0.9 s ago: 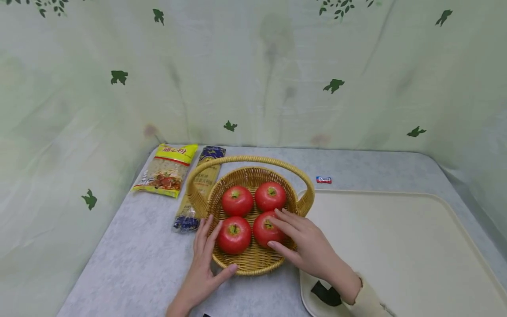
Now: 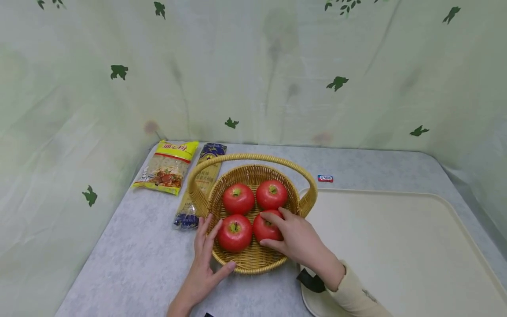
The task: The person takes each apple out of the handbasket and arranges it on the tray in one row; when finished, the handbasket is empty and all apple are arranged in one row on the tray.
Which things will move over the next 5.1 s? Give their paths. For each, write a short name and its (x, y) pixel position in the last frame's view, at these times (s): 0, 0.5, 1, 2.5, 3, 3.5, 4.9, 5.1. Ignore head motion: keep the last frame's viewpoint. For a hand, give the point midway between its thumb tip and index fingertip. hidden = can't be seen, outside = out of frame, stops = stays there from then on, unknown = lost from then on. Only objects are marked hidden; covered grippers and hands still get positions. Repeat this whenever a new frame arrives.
red apple: (269, 227) (269, 226) (268, 226) (291, 227) (317, 231) (332, 230) (338, 235) (337, 233)
right hand: (252, 229) (250, 228) (249, 228) (278, 227) (304, 229) (318, 229) stops

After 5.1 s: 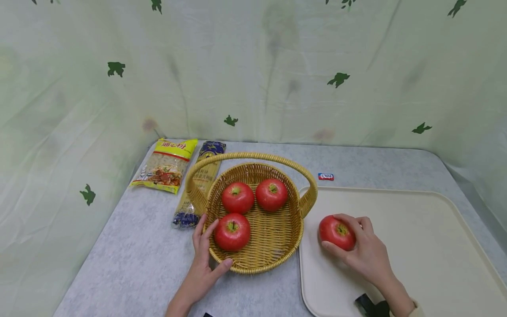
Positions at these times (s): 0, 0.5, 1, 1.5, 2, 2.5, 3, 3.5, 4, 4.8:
right hand: (321, 230) (319, 227) (318, 228) (318, 231) (299, 235) (256, 229) (229, 227) (221, 229) stops

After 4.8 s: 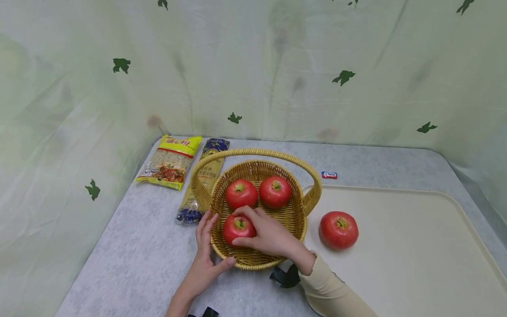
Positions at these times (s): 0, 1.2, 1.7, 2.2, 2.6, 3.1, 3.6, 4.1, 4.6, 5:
red apple: (239, 230) (250, 229) (257, 223) (265, 220) (273, 222) (286, 230) (313, 231) (346, 228) (373, 227) (383, 228)
right hand: (226, 229) (236, 228) (242, 221) (251, 221) (261, 223) (275, 232) (302, 233) (338, 227) (367, 224) (376, 222)

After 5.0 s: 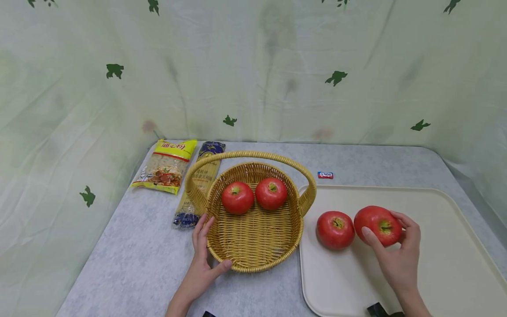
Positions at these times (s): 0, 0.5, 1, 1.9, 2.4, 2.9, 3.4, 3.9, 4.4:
right hand: (371, 220) (374, 222) (370, 225) (371, 223) (373, 222) (340, 219) (273, 215) (248, 193) (248, 191)

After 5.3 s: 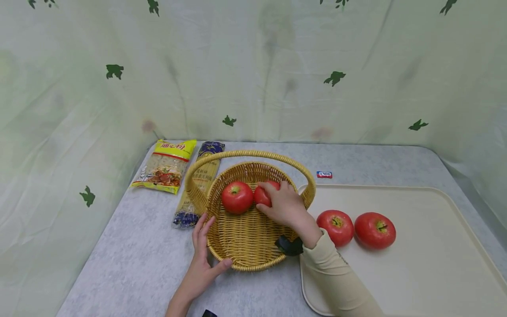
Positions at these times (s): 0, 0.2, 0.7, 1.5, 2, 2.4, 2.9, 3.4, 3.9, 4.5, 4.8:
red apple: (269, 195) (268, 197) (268, 202) (267, 207) (266, 212) (261, 210) (259, 205) (262, 208) (272, 212) (293, 214) (311, 214)
right hand: (250, 195) (251, 195) (251, 200) (251, 208) (250, 213) (245, 208) (242, 201) (245, 206) (258, 214) (283, 217) (305, 216)

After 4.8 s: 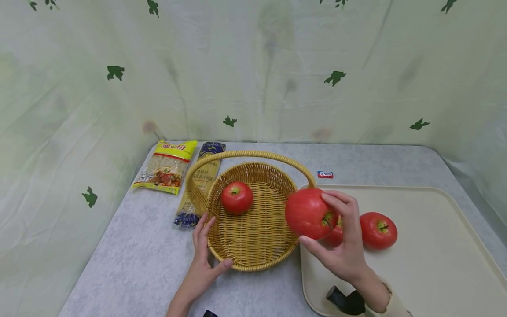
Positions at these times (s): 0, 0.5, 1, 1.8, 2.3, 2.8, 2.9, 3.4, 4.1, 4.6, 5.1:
red apple: (311, 214) (352, 210) (394, 203) (417, 211) (422, 220) (421, 225) (421, 226) (417, 225) stops
right hand: (305, 216) (348, 208) (391, 201) (412, 205) (415, 212) (416, 215) (416, 216) (410, 216) (410, 219) (407, 213) (345, 212)

